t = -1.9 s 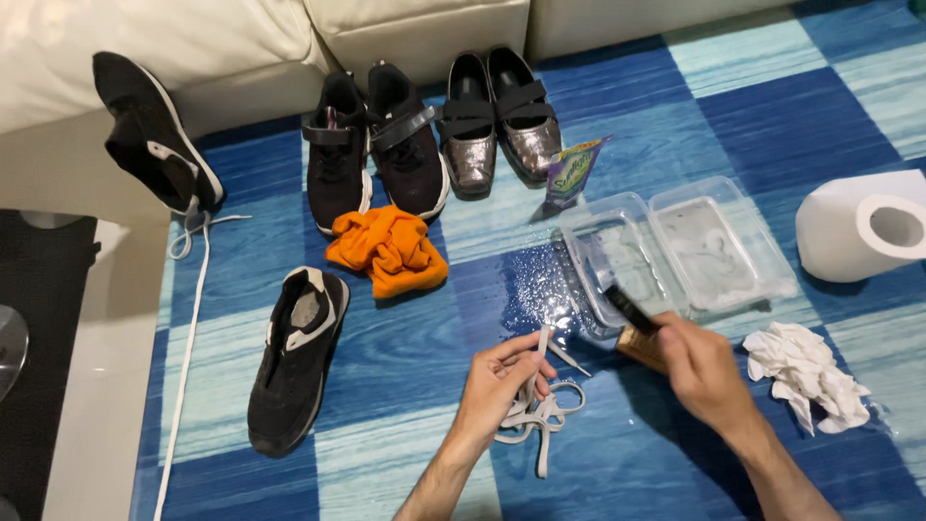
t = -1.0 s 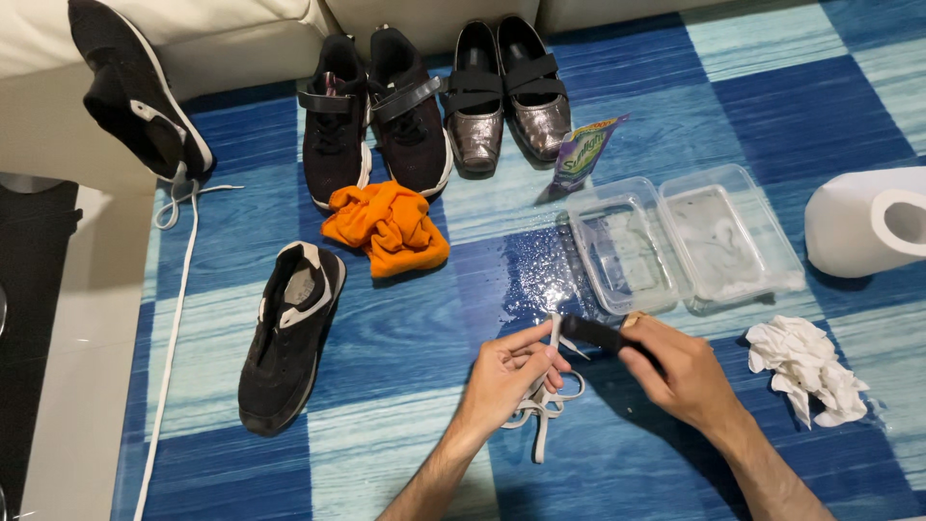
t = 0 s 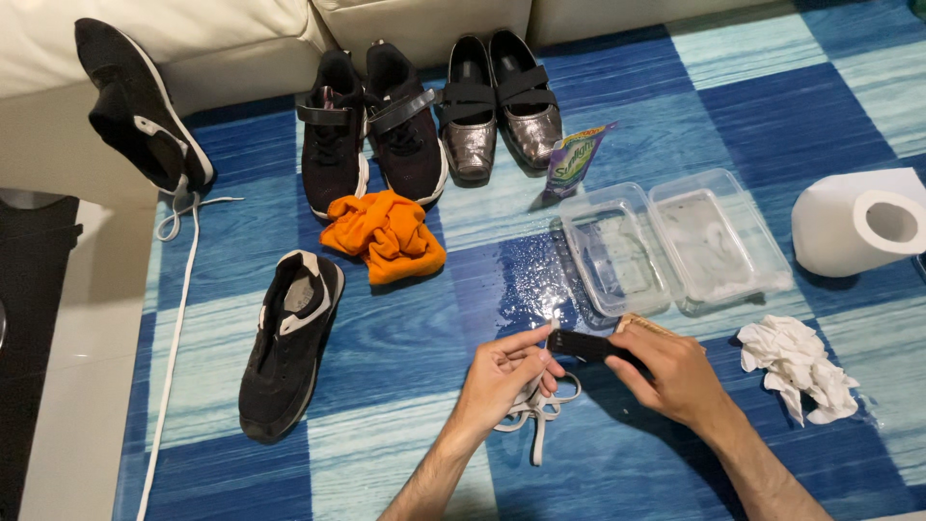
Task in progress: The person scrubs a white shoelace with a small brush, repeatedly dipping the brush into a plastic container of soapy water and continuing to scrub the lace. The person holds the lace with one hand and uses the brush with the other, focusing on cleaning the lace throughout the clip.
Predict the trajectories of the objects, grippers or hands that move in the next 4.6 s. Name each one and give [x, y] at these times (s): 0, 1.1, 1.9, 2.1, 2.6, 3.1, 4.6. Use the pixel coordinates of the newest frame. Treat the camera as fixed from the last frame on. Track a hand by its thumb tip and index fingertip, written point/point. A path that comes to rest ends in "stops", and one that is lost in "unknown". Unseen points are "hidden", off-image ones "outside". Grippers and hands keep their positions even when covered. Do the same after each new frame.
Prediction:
small black brush: [587, 347] [584, 349] [602, 321] [611, 313] [607, 341] [597, 330] [590, 344]
left hand: [549, 354]/[555, 323] [549, 360]/[553, 323] [542, 354]/[551, 331] [546, 352]/[551, 356] [557, 358]/[559, 327] [553, 356]/[554, 325] [558, 362]/[567, 336]
right hand: [610, 359]/[610, 345] [605, 361]/[604, 344] [621, 338]/[619, 327] [630, 331]/[624, 329] [631, 355]/[622, 340] [620, 346]/[619, 334] [612, 359]/[614, 344]

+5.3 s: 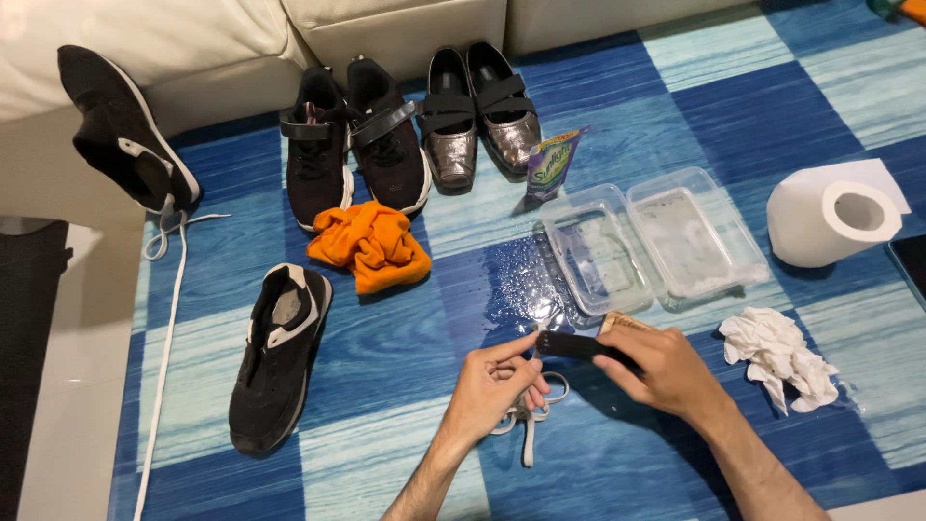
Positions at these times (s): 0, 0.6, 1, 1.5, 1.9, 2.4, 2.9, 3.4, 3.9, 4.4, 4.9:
small black brush: [577, 347] [583, 329] [584, 316] [599, 312] [575, 342] [574, 343] [575, 343] [576, 330] [575, 327] [577, 326] [577, 337]
left hand: [542, 363]/[541, 329] [543, 368]/[547, 337] [542, 361]/[545, 335] [538, 355]/[549, 359] [536, 356]/[537, 326] stops
right hand: [598, 359]/[599, 347] [607, 344]/[605, 331] [604, 333]/[603, 322] [620, 328]/[618, 330] [597, 358]/[597, 342] [594, 357]/[597, 346] [594, 356]/[595, 342] [599, 345]/[600, 334] [596, 341]/[599, 332] [600, 342]/[604, 336] [600, 350]/[603, 343]

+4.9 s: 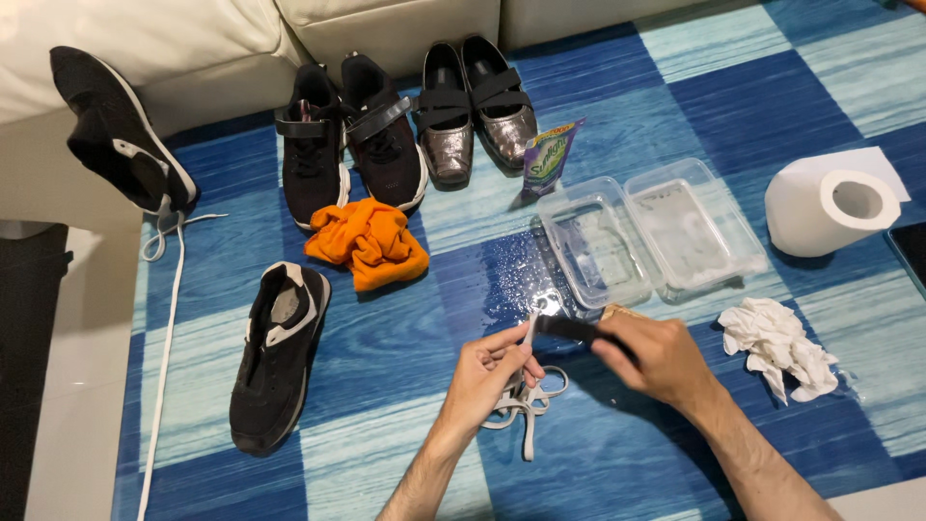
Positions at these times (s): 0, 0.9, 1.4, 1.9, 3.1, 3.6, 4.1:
small black brush: [574, 330] [585, 308] [570, 321] [572, 318] [571, 323] [571, 322] [572, 334]
left hand: [529, 346]/[535, 321] [524, 340]/[534, 346] [529, 345]/[537, 324] stops
right hand: [597, 343]/[600, 335] [606, 326]/[607, 320] [593, 337]/[596, 326] [594, 333]/[594, 326] [593, 337]/[597, 327] [592, 336]/[594, 325] [594, 348]/[596, 335]

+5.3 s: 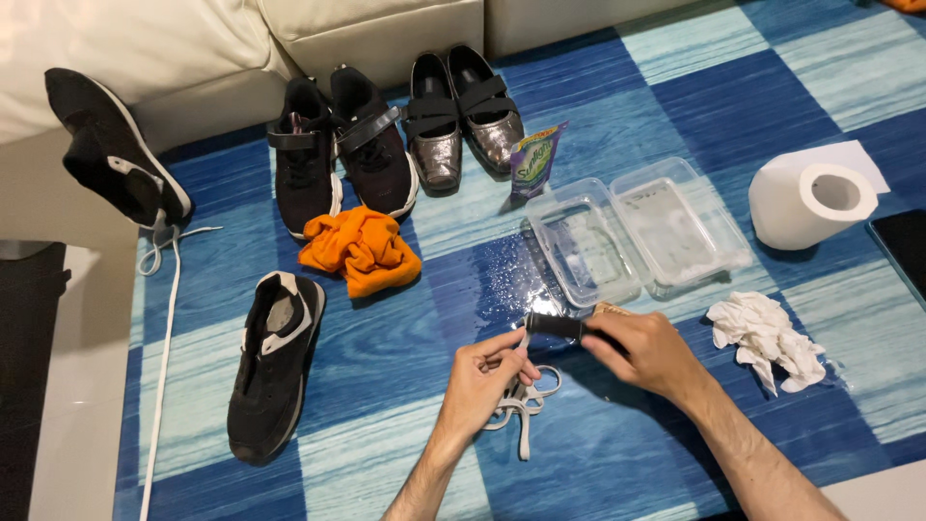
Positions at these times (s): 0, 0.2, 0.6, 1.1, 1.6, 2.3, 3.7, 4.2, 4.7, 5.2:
left hand: [524, 348]/[530, 328] [523, 346]/[530, 328] [519, 341]/[528, 349] [519, 347]/[526, 321] [523, 347]/[529, 322] [527, 351]/[531, 327] stops

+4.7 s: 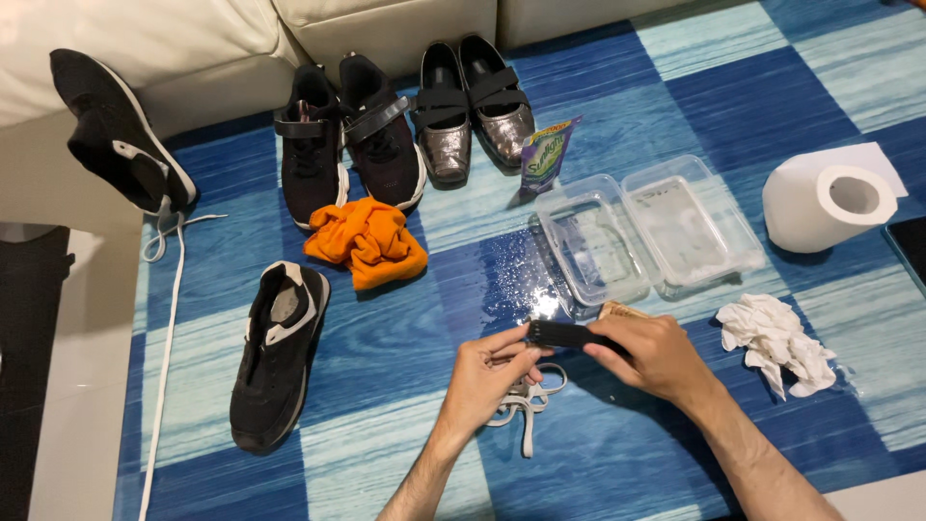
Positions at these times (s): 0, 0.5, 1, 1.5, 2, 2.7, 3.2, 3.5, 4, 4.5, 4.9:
small black brush: [567, 336] [563, 335] [568, 320] [581, 309] [583, 326] [575, 322] [574, 325] [576, 322] [579, 319] [579, 317] [571, 336]
right hand: [589, 347]/[590, 331] [585, 346]/[586, 332] [591, 334]/[592, 320] [598, 325]/[599, 311] [603, 338]/[604, 332] [595, 336]/[599, 320] [594, 339]/[594, 322] [597, 336]/[599, 317] [600, 334]/[601, 316] [595, 331]/[600, 314] [590, 347]/[591, 332]

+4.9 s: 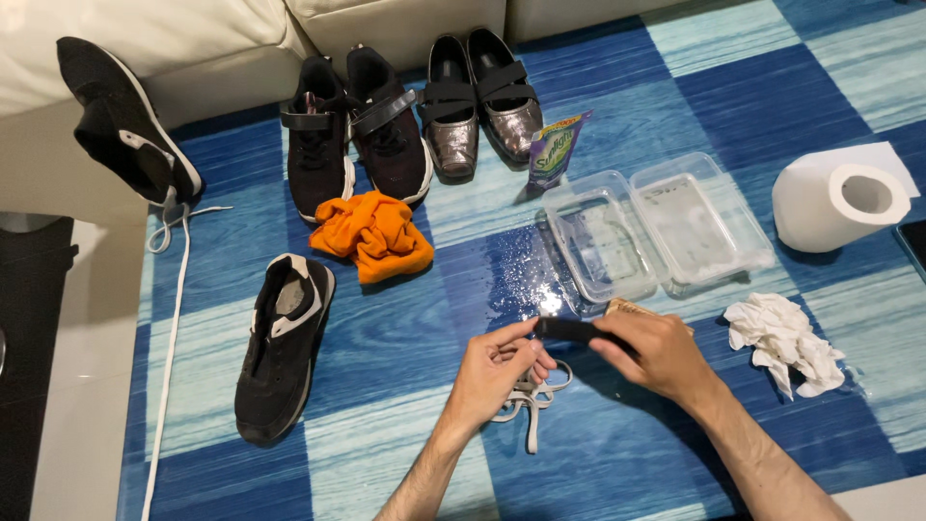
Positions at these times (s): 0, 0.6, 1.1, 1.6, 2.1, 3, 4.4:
small black brush: [576, 331] [580, 311] [579, 312] [585, 310] [579, 321] [600, 293] [581, 307]
left hand: [538, 347]/[544, 320] [538, 345]/[542, 321] [533, 341]/[539, 318] [531, 339]/[539, 317] [536, 345]/[543, 320] [525, 331]/[538, 328] [530, 336]/[537, 311]
right hand: [595, 343]/[596, 327] [598, 329]/[601, 311] [600, 331]/[601, 312] [604, 329]/[608, 310] [598, 336]/[600, 320] [613, 311]/[617, 300] [598, 325]/[603, 308]

